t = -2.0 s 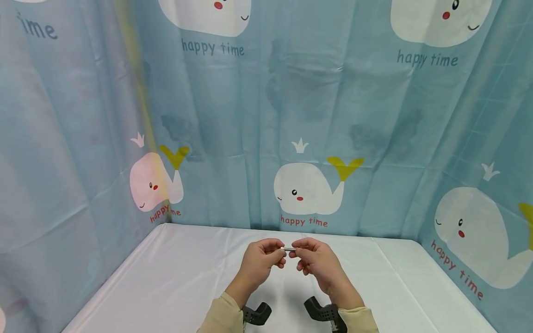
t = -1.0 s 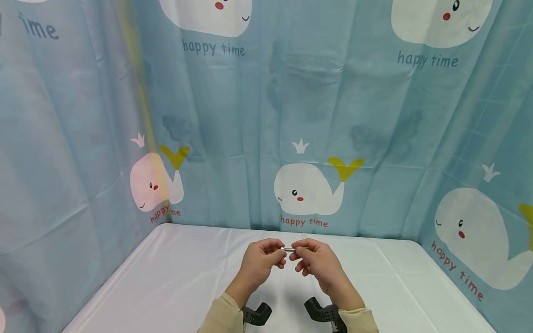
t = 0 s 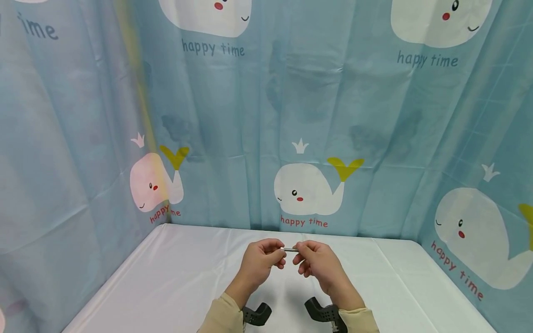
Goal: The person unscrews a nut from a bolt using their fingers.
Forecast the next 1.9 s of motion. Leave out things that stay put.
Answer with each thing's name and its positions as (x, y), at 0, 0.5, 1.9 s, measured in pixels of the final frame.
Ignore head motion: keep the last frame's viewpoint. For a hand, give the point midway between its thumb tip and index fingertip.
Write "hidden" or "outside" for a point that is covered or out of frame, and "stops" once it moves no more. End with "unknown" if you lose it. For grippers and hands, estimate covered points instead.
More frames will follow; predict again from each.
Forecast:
silver metal bolt: (288, 249) (286, 247) (269, 269)
small metal nut: (298, 248) (298, 247) (307, 268)
left hand: (280, 252) (277, 249) (258, 272)
right hand: (290, 248) (294, 245) (305, 268)

